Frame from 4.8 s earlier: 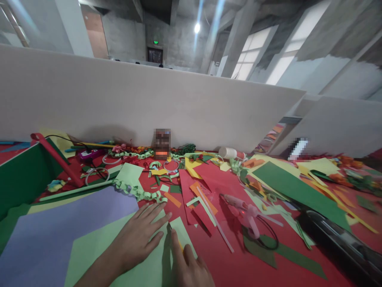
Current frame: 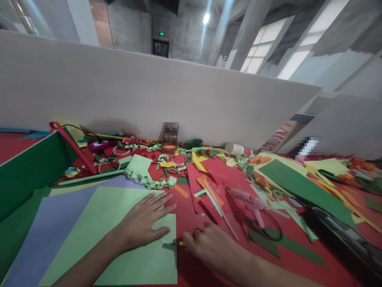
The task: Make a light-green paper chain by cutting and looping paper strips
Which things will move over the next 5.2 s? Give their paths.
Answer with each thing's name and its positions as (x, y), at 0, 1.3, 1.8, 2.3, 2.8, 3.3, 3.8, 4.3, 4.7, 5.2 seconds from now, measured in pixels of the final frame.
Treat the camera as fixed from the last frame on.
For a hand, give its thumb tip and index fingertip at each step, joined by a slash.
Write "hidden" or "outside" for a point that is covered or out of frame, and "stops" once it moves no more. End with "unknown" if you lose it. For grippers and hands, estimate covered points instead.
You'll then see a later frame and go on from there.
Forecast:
large light-green paper sheet: (116, 239) (116, 239) (116, 239) (116, 239) (116, 239) (127, 245) (126, 244) (140, 245) (138, 246) (150, 248)
yellow utility knife: (188, 244) (219, 239) (229, 235) (230, 235) (230, 235) (230, 236) (237, 244) (237, 244) (234, 241) (242, 238)
small light-green paper piece: hidden hidden hidden hidden (167, 221) (163, 208) (163, 203) (146, 164) (143, 161) (143, 161)
left hand: (168, 229)/(176, 206) (168, 230)/(173, 212) (162, 229)/(166, 221) (162, 229)/(165, 220) (162, 228)/(165, 226) (169, 199)/(165, 200) (168, 198)/(164, 198) (152, 173)/(150, 171) (164, 228)/(177, 209) (161, 212)/(159, 219)
right hand: (196, 241)/(189, 242) (216, 237)/(216, 236) (244, 242)/(227, 227) (244, 242)/(228, 227) (244, 242)/(227, 226) (242, 241)/(227, 226) (183, 266)/(172, 249) (183, 259)/(178, 250) (237, 241)/(227, 230) (242, 243)/(234, 230)

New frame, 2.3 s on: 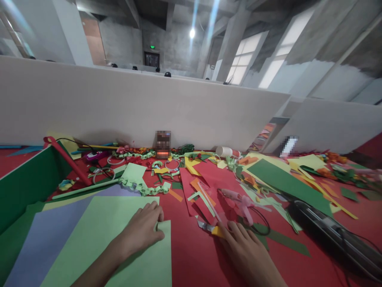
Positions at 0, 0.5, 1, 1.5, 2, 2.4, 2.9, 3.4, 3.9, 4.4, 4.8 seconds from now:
large light-green paper sheet: (113, 247) (113, 247) (123, 253) (122, 252) (136, 250) (134, 252) (146, 255) (150, 258) (153, 255) stops
yellow utility knife: (221, 233) (222, 234) (221, 234) (226, 239) (226, 239) (224, 237) (231, 234) (190, 237) (172, 223) (166, 220) (167, 220)
small light-green paper piece: hidden (163, 226) (158, 213) (158, 208) (140, 172) (137, 169) stops
left hand: (157, 233)/(160, 225) (158, 232)/(160, 230) (163, 204)/(160, 205) (162, 203)/(159, 203) (146, 180)/(144, 178) (159, 233)/(172, 213) (157, 218)/(155, 225) (151, 224)/(156, 221) (153, 229)/(159, 211) (152, 227)/(160, 207) (151, 227)/(158, 206)
right hand: (235, 239)/(220, 226) (235, 239)/(219, 225) (233, 238)/(219, 225) (177, 265)/(166, 250) (178, 260)/(173, 252) (228, 238)/(219, 228) (232, 239)/(225, 228) (192, 245)/(186, 230) (176, 228)/(168, 207) (171, 231)/(162, 206) (172, 232)/(161, 208)

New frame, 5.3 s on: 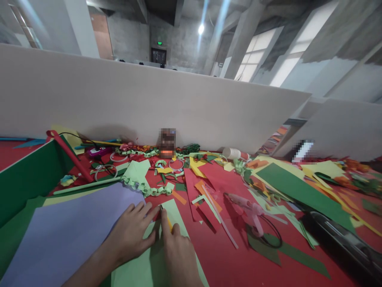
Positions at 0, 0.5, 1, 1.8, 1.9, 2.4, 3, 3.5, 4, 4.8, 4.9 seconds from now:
large light-green paper sheet: (153, 260) (153, 260) (153, 260) (153, 260) (153, 260) (153, 260) (153, 260) (156, 264) (126, 268) outside outside
yellow utility knife: (169, 225) (168, 222) (168, 223) (170, 235) (171, 238) (175, 248) (178, 255) (202, 258) (194, 263) (178, 272) (178, 272)
left hand: (153, 225)/(160, 209) (155, 225)/(160, 209) (155, 224)/(160, 208) (155, 226)/(159, 208) (155, 226)/(160, 208) (155, 225)/(160, 208) (155, 226)/(159, 208) (148, 235)/(144, 231) (150, 223)/(154, 224) (154, 238)/(170, 225) (155, 240)/(170, 225)
right hand: (175, 236)/(163, 213) (175, 233)/(168, 221) (175, 232)/(170, 224) (180, 241)/(173, 236) (181, 243)/(174, 237) (188, 256)/(178, 248) (192, 263)/(182, 252) (201, 257)/(198, 261) unknown

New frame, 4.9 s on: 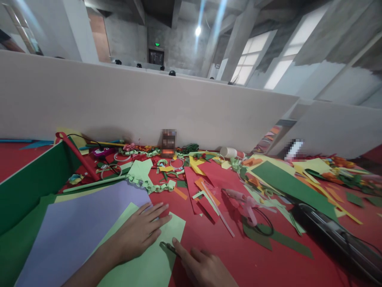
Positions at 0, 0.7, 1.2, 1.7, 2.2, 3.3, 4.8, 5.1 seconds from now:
yellow utility knife: (182, 256) (190, 264) (199, 276) (216, 249) (222, 250) (180, 262) (182, 256) (183, 259)
small light-green paper piece: (173, 229) (173, 229) (190, 260) (176, 233) (183, 241) (169, 233) stops
left hand: (160, 231)/(173, 217) (162, 235)/(173, 217) (162, 234)/(173, 217) (166, 226)/(178, 220) (179, 236)/(194, 216) (180, 227)/(187, 207) (178, 219)/(186, 207) (178, 220)/(186, 207)
right hand: (188, 257)/(175, 240) (196, 267)/(179, 246) (206, 270)/(190, 252) (224, 260)/(209, 237) (227, 259)/(214, 239) (182, 272)/(174, 248) (198, 266)/(181, 253) (200, 268)/(183, 254)

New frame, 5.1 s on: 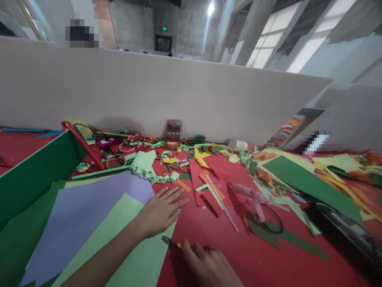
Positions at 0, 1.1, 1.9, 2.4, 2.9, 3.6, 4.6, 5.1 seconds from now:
yellow utility knife: (184, 249) (237, 246) stops
small light-green paper piece: (169, 225) (170, 219) (172, 198) (172, 200) (169, 200) stops
left hand: (180, 211)/(189, 200) (169, 225)/(171, 213) (173, 195)/(171, 195) (168, 191)/(170, 195) (169, 194)/(170, 192) (169, 193)/(170, 191) (168, 191)/(170, 201) (172, 199)/(171, 188)
right hand: (201, 258)/(184, 244) (210, 226)/(204, 210) (177, 193)/(175, 196) (181, 192)/(174, 200) (175, 198)/(169, 194) (175, 195)/(176, 203) (175, 197)/(178, 207) (174, 197)/(178, 208)

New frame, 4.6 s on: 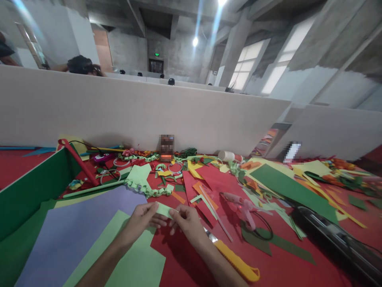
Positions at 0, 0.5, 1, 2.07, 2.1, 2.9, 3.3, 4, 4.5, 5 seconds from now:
left hand: (163, 203)/(165, 213) (167, 211)/(165, 201) (165, 208)/(162, 205) (162, 205)/(162, 207) (163, 206)/(162, 207) (165, 215)/(165, 204) (166, 215)/(166, 205) (167, 217)/(168, 205) (167, 217)/(168, 206) (169, 215)/(170, 208)
right hand: (169, 209)/(173, 220) (169, 209)/(173, 220) (168, 212)/(169, 202) (178, 203)/(171, 203) (178, 203)/(170, 204) (171, 207)/(168, 205) (170, 208)/(168, 206) (170, 208)/(166, 206) (168, 211)/(167, 210) (167, 209)/(166, 214)

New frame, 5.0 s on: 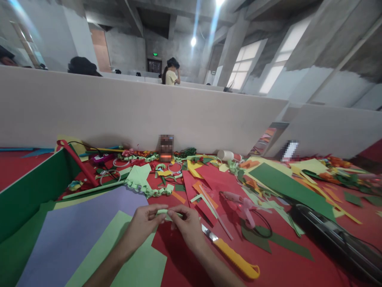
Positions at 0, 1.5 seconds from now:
left hand: (170, 214)/(170, 208) (161, 202)/(160, 201)

